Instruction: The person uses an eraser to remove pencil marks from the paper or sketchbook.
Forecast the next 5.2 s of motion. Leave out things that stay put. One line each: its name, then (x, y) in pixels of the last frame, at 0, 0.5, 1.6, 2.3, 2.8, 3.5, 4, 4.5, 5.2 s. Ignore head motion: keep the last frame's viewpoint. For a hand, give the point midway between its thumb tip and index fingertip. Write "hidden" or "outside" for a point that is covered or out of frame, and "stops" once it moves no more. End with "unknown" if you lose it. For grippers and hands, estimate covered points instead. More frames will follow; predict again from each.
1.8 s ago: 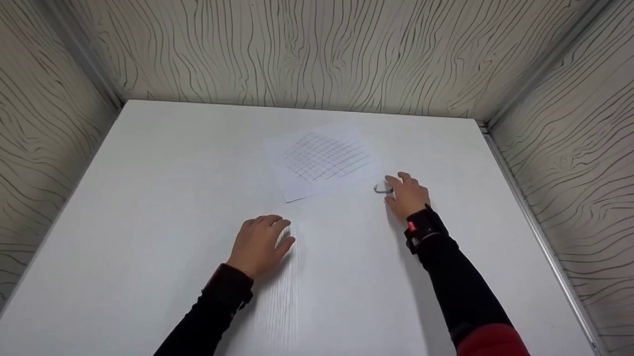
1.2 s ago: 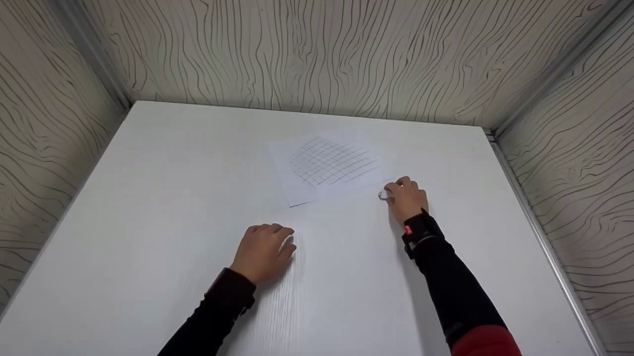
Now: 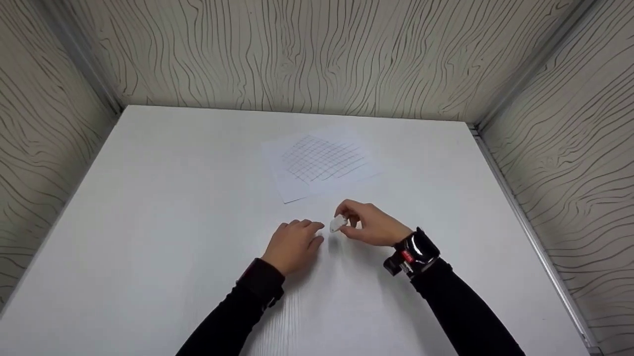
small white eraser: (339, 223) (333, 232) (328, 233) (353, 221) (358, 216) (358, 209) (363, 208) stops
white paper with pencil crosshatching: (321, 161) (321, 161) (321, 161) (322, 160) (338, 183) stops
left hand: (328, 241) (332, 247) (333, 244) (310, 218) (310, 236) (320, 233) stops
right hand: (346, 233) (341, 241) (337, 245) (353, 233) (357, 226) (362, 219) (366, 218) stops

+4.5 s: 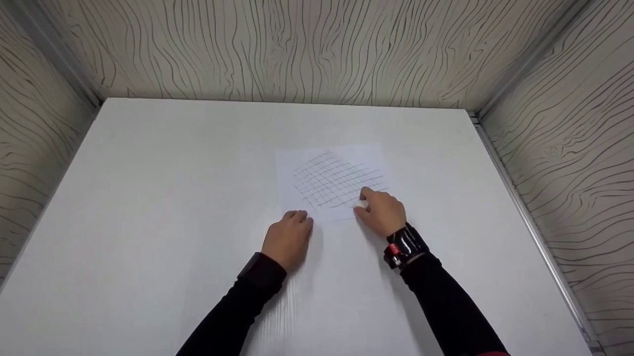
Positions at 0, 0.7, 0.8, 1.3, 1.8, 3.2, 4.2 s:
small white eraser: (363, 204) (361, 203) (371, 201) (363, 203) (361, 204) (346, 206) (360, 199)

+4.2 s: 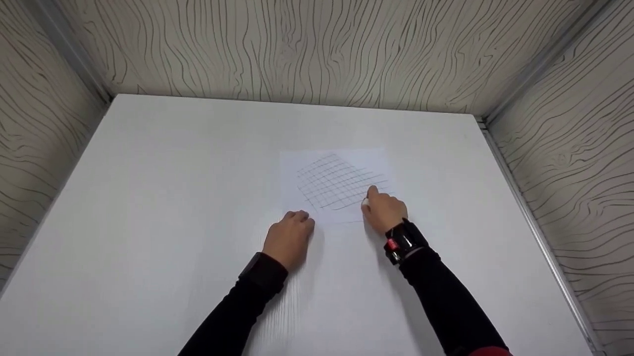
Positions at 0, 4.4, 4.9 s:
small white eraser: (366, 202) (387, 196) (392, 197)
right hand: (373, 211) (393, 207) (397, 207)

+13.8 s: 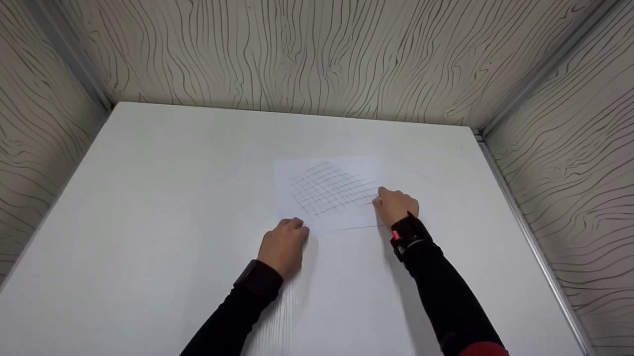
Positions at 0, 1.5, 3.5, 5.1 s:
small white eraser: (377, 199) (360, 200) (382, 198) (376, 202)
right hand: (382, 211) (368, 213) (390, 209) (379, 213)

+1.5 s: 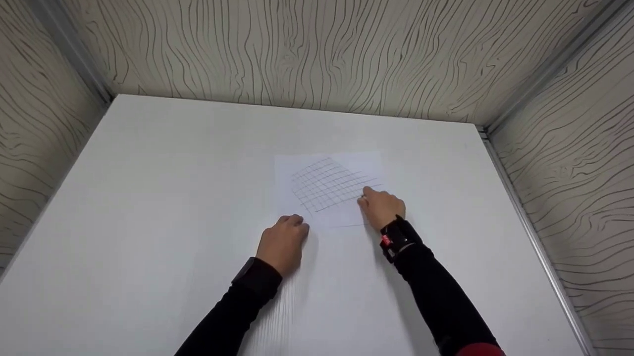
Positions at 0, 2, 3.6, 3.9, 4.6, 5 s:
small white eraser: (362, 198) (384, 195) (378, 199) (333, 207) (350, 201) (359, 198)
right hand: (369, 211) (391, 207) (380, 211) (346, 218) unknown

